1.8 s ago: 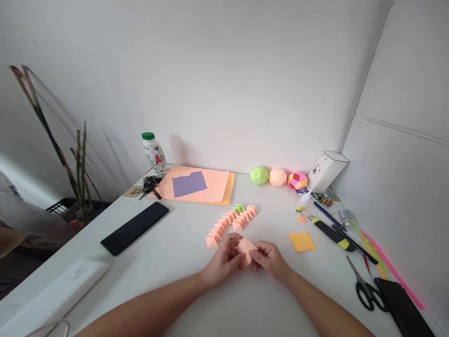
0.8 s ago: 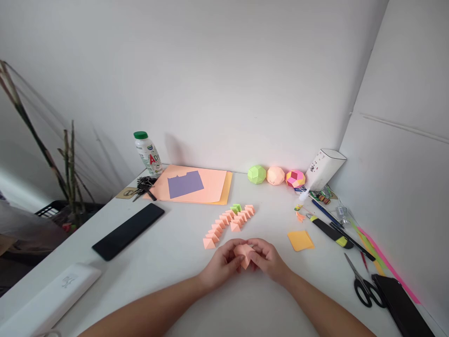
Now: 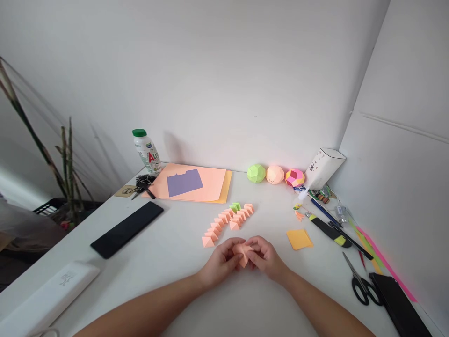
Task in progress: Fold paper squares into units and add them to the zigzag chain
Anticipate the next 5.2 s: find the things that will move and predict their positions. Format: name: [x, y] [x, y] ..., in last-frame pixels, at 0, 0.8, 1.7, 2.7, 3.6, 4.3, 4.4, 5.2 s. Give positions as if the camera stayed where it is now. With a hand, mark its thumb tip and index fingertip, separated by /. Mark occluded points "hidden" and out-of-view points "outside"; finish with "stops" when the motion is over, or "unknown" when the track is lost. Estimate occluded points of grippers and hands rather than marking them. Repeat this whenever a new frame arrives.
right hand: [247, 251]/[247, 247] [247, 250]/[246, 248] [246, 254]/[244, 252] [246, 253]/[243, 253] [245, 255]/[242, 257] stops

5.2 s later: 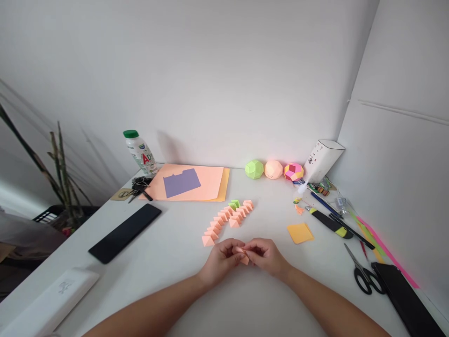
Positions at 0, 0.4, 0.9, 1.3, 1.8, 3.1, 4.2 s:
peach folded paper square: [243, 256] [244, 255] [242, 249] [246, 248] [246, 247] [245, 249] [250, 256]
left hand: [245, 252]/[246, 249] [245, 251]/[245, 249] [245, 248]/[244, 249] [244, 247]/[243, 252] [245, 247]/[243, 253] [247, 248]/[243, 255] [250, 254]/[240, 260]
right hand: [246, 251]/[243, 253] [246, 252]/[243, 253] [245, 254]/[243, 253] [248, 251]/[243, 250] [246, 250]/[245, 245] [246, 250]/[248, 255] [251, 258]/[253, 260]

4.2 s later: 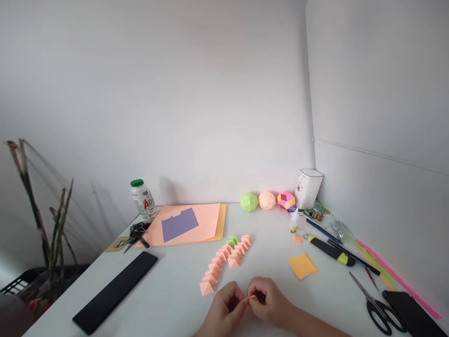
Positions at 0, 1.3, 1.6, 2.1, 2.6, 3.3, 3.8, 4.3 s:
peach folded paper square: [250, 298] [239, 281] [239, 281] [240, 281] [241, 290] [242, 289] [244, 293] [245, 294]
left hand: [250, 294]/[240, 305] [240, 280]/[240, 300] [239, 280]/[240, 300] [241, 281]/[241, 301] [247, 288]/[237, 303] [246, 290]/[234, 302] [250, 293]/[238, 302] [249, 296]/[238, 307]
right hand: [252, 300]/[254, 302] [250, 294]/[244, 288] [249, 293]/[244, 290] [252, 291]/[249, 294] [246, 295]/[248, 290] [245, 297]/[249, 302] [247, 300]/[256, 304] [251, 304]/[259, 301]

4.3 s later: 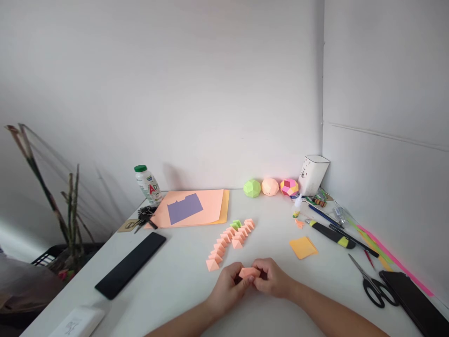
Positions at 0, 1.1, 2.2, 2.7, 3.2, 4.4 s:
left hand: [253, 274]/[242, 283] [253, 274]/[246, 284] [250, 268]/[246, 277] [246, 263]/[243, 273] [249, 265]/[245, 274] [246, 261]/[244, 278]
right hand: [255, 281]/[263, 279] [251, 270]/[253, 277] [249, 275]/[255, 281] [251, 266]/[255, 275] [250, 273]/[256, 280] [254, 271]/[254, 274]

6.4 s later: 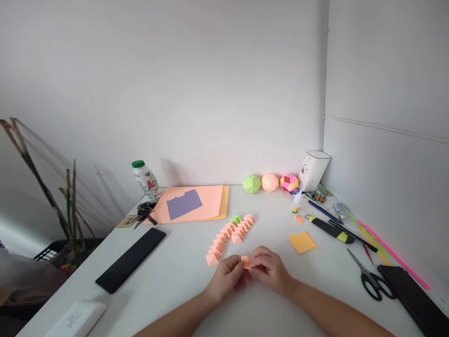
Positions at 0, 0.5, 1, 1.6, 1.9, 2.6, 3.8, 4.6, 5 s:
left hand: [248, 258]/[245, 273] [245, 267]/[248, 274] [244, 272]/[252, 268] [243, 271]/[252, 270] [245, 272]/[251, 278] [248, 270]/[252, 289] [250, 269]/[251, 289] [250, 260]/[248, 274] [250, 261]/[251, 278]

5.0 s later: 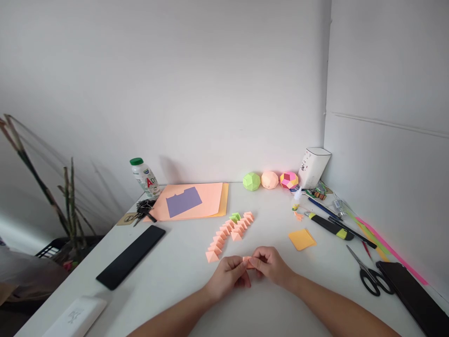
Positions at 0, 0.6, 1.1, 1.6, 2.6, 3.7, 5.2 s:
left hand: [249, 258]/[250, 275] [250, 259]/[246, 273] [249, 261]/[246, 275] [250, 260]/[248, 279] [246, 254]/[247, 271] [242, 250]/[245, 262] [250, 265]/[254, 260]
right hand: [250, 258]/[258, 268] [250, 259]/[256, 261] [249, 267]/[257, 269] [253, 268]/[260, 269] [252, 261]/[255, 258] [251, 265]/[254, 271] [250, 259]/[252, 260]

